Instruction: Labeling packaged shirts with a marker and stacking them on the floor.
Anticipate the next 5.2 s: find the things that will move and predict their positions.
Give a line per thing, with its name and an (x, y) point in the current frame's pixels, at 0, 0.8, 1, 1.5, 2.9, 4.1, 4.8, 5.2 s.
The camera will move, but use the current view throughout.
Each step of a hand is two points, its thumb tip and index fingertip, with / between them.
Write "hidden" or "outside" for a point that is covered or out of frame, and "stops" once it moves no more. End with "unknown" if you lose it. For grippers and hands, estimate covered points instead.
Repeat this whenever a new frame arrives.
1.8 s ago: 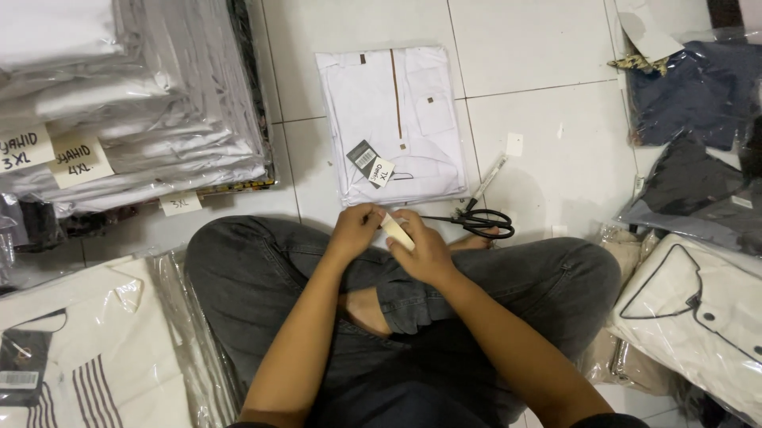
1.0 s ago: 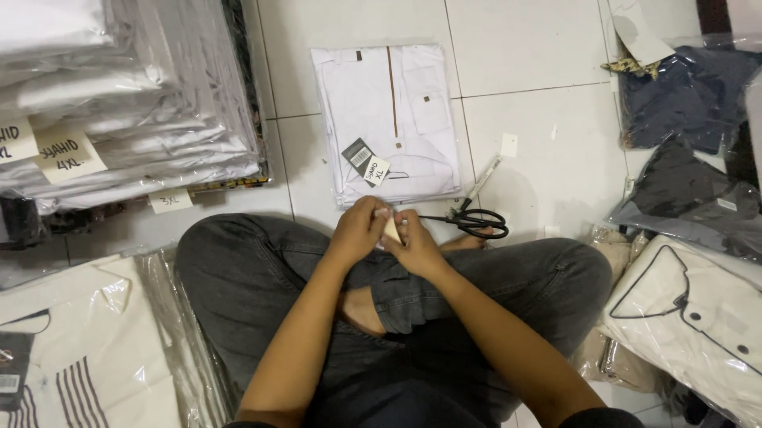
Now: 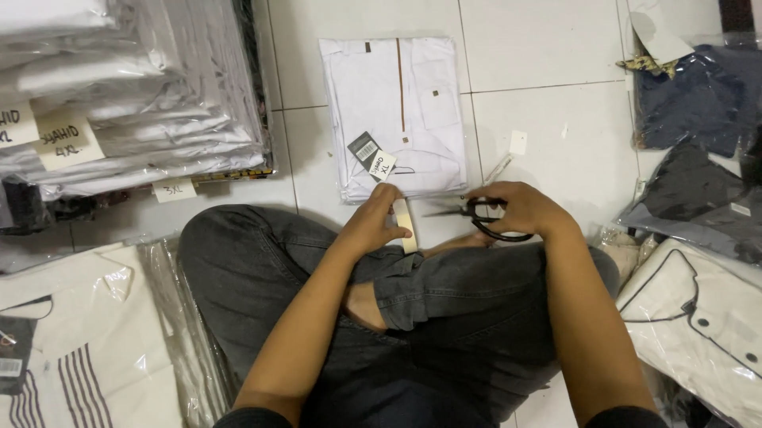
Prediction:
roll of masking tape: (405, 227) (409, 231) (410, 231) (410, 230) (386, 227) (383, 222) stops
black-handled scissors: (479, 214) (456, 214) (455, 214) (454, 214) (500, 210) (506, 199) stops
handwritten SYAHID XL paper label: (382, 165) (382, 165) (382, 165) (382, 165) (382, 165) (385, 168) (404, 179) (411, 184)
left hand: (407, 236)/(400, 201) (415, 240)/(409, 204) (414, 240)/(409, 204) (415, 242)/(408, 207) (378, 207)/(373, 198) (388, 183)/(379, 168) (403, 197)/(396, 157) (403, 197)/(398, 169)
right hand: (476, 239)/(472, 198) (451, 236)/(443, 201) (451, 236)/(445, 202) (454, 237)/(447, 203) (483, 187)/(482, 179) (415, 161)/(417, 156) (410, 165)/(413, 157) (409, 166)/(411, 161)

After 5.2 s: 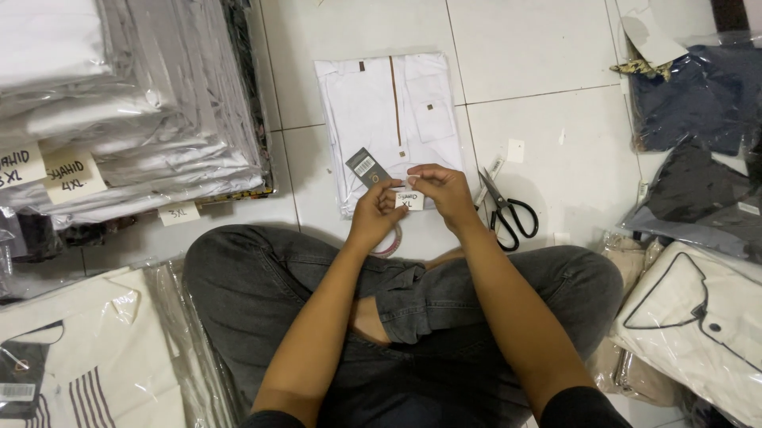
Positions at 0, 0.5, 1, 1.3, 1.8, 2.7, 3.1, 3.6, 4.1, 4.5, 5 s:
left hand: (403, 211)/(398, 184) (405, 210)/(400, 187) (406, 211)/(401, 187) (405, 212)/(402, 188) (406, 210)/(402, 189) (396, 198)/(394, 193) (386, 189)/(387, 189) (379, 190)/(376, 182) (401, 210)/(415, 197) (391, 189)/(362, 166) (400, 196)/(339, 160)
right hand: (408, 182)/(410, 176) (406, 187)/(408, 180) (404, 187)/(407, 177) (403, 187)/(407, 178) (403, 189)/(406, 178) (411, 190)/(417, 154) (409, 194)/(410, 186) (425, 215)/(430, 207) (423, 215)/(429, 207) (420, 205)/(437, 212) (421, 195)/(437, 204)

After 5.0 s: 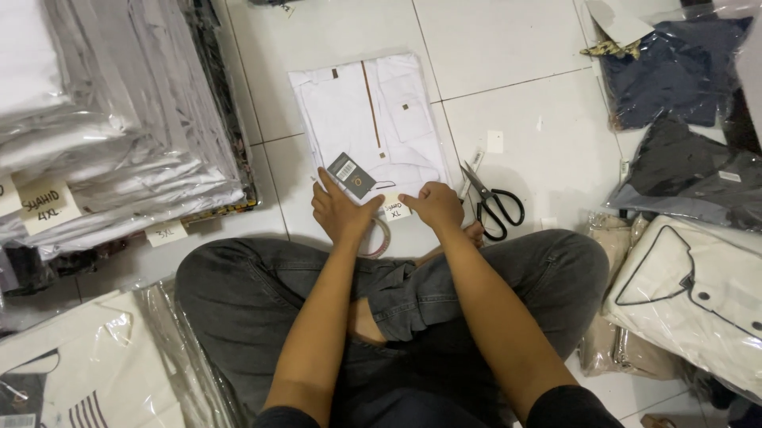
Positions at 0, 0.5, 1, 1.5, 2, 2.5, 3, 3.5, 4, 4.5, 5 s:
handwritten SYAHID XL paper label: (395, 210) (396, 213) (401, 219) (405, 234) (375, 248) outside outside outside stops
bundle of packaged white shirts with brown stripe: (369, 133) (375, 141) (389, 152) (393, 154) (356, 92) outside outside outside outside stops
left hand: (384, 200)/(321, 171) (337, 180)/(329, 172) (342, 179)/(336, 174) (323, 164)/(329, 176) (241, 140)/(271, 148) outside outside outside outside outside outside
right hand: (405, 198)/(422, 205) (439, 161)/(448, 168) (449, 164)/(453, 169) (459, 166)/(463, 162) (488, 140)/(484, 121) (208, 4)/outside outside (89, 21)/outside outside (242, 102)/(242, 80) (231, 110)/(231, 94)

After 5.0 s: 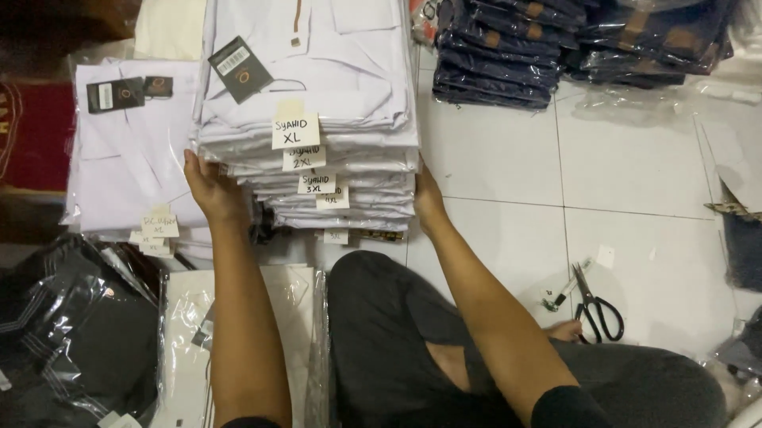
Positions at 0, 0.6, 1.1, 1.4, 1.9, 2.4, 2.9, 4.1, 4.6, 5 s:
roll of masking tape: (465, 294) (465, 294) (465, 294) (465, 294) (465, 294) (448, 307) (459, 300) (446, 292) (446, 294) (441, 301)
left hand: (189, 156)/(210, 139) (257, 242)/(256, 243) (399, 284)/(387, 275) (404, 282)/(391, 277) (378, 352)/(370, 331) outside/(219, 427) outside (423, 291)/(398, 295) (473, 319)/(455, 279) (452, 326)/(451, 282)
right hand: (419, 160)/(415, 150) (436, 230)/(438, 218) (514, 284)/(522, 276) (502, 290)/(506, 280) (490, 310)/(494, 304) (450, 287)/(450, 286) (438, 313)/(438, 315) (466, 313)/(471, 321) (469, 326)/(469, 325) (481, 327)/(484, 326)

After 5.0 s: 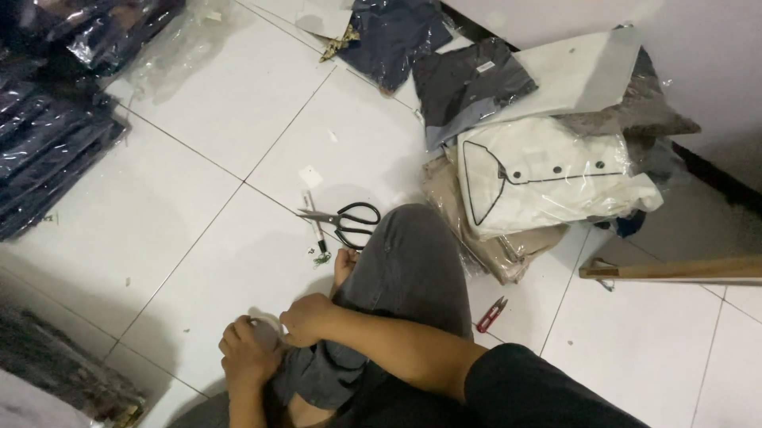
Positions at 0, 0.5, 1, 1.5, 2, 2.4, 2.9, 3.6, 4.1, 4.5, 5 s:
packaged cream shirt with black piping: (548, 172) (548, 172) (548, 167) (365, 231) (254, 323) (216, 277) (237, 268) (220, 265) (213, 272) (218, 269) (223, 274)
left hand: (286, 346)/(246, 319) (267, 326)/(252, 326) (265, 326)/(258, 330) (233, 323)/(240, 308) (143, 393)/(147, 332) (72, 352)/(110, 356) (179, 331)/(173, 333) (165, 338)/(170, 345) (149, 343)/(160, 344) (153, 340)/(162, 341) (143, 342)/(148, 344)
right hand: (289, 338)/(297, 326) (441, 227)/(454, 212) (537, 195)/(527, 189) (369, 256)/(362, 261) (300, 339)/(289, 330) (241, 344)/(263, 340) (270, 230)/(296, 200) (271, 225)/(273, 222) (239, 250)/(244, 233) (246, 240)/(258, 201) (278, 294)/(264, 285)

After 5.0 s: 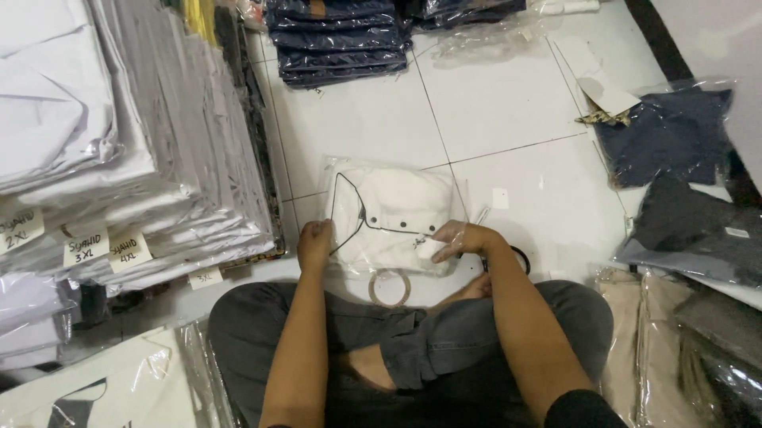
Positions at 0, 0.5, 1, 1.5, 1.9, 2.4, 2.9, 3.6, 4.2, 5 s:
packaged cream shirt with black piping: (391, 219) (387, 217) (388, 214) (385, 213) (387, 212) (396, 215) (407, 209) (402, 231) (388, 232) (394, 230)
left hand: (327, 221)/(318, 225) (333, 221)/(312, 218) (334, 224)/(313, 220) (334, 224)/(317, 222) (332, 219)/(317, 220) (339, 219)/(331, 203) (302, 230)/(316, 209) (305, 243)/(334, 228) (306, 239)/(332, 224) (291, 226)/(321, 212)
right hand: (437, 263)/(428, 249) (418, 224)/(429, 209) (427, 235)/(441, 220) (423, 231)/(432, 219) (430, 224)/(449, 216) (429, 221)/(439, 207) (455, 226)/(461, 205) (457, 232)/(455, 208) (445, 237)/(441, 212) (448, 226)/(440, 218)

